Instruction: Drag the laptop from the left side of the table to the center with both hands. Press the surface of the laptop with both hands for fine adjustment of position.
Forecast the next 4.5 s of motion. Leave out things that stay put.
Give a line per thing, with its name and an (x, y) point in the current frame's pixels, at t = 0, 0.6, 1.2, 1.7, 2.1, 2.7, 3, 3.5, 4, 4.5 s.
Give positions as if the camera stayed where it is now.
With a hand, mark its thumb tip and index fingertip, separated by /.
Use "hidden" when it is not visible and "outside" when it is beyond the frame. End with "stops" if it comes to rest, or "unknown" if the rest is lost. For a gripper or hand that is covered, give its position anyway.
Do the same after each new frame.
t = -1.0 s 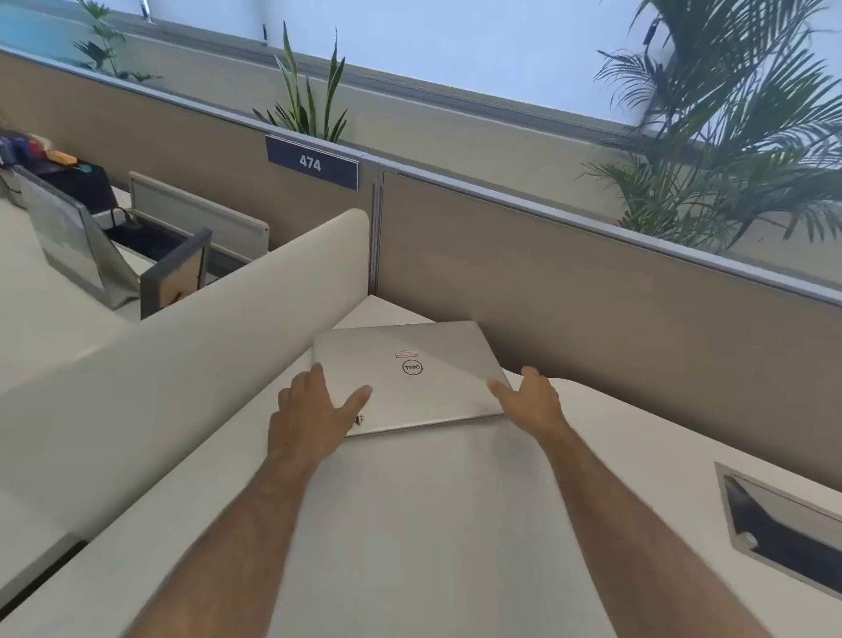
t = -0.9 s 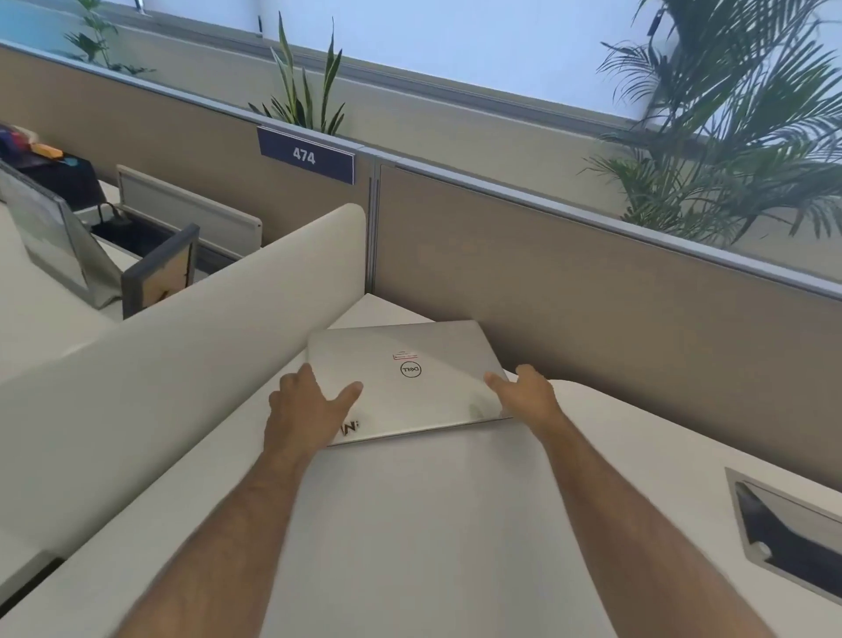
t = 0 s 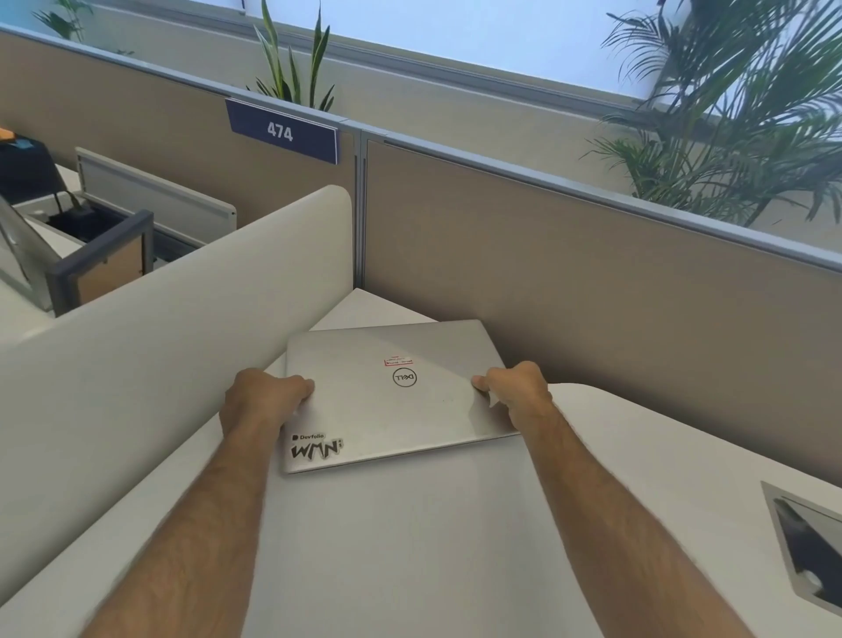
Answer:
silver Dell laptop: (399, 389) (422, 440) (519, 623) outside outside outside outside outside stops
left hand: (310, 385)/(281, 396) (325, 433)/(293, 447) (380, 622)/(354, 608) outside outside outside outside outside outside outside
right hand: (475, 382)/(499, 386) (510, 432)/(532, 436) (652, 605)/(697, 631) outside outside outside outside outside outside outside

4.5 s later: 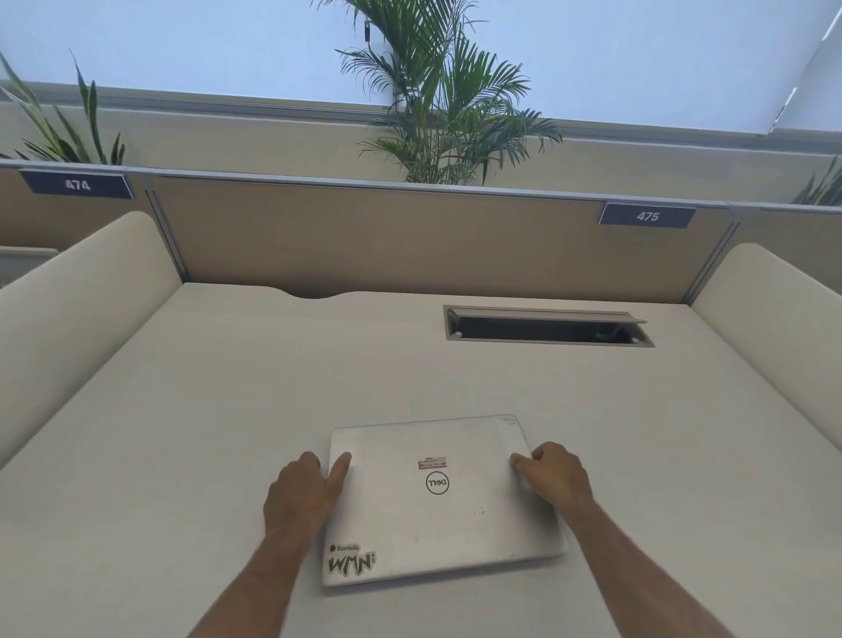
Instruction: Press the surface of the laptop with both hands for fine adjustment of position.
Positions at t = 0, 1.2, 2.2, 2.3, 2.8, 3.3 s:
silver Dell laptop: (435, 496) (435, 488) (435, 441) stops
left hand: (344, 454)/(319, 477) (343, 452)/(331, 469) (349, 411)/(339, 422) (349, 410)/(340, 423) (369, 398)/(344, 408) (426, 407)/(401, 372)
right hand: (519, 460)/(536, 477) (521, 480)/(536, 486) (510, 435)/(522, 441) (510, 435)/(523, 440) (499, 420)/(522, 420) (436, 406)/(459, 373)

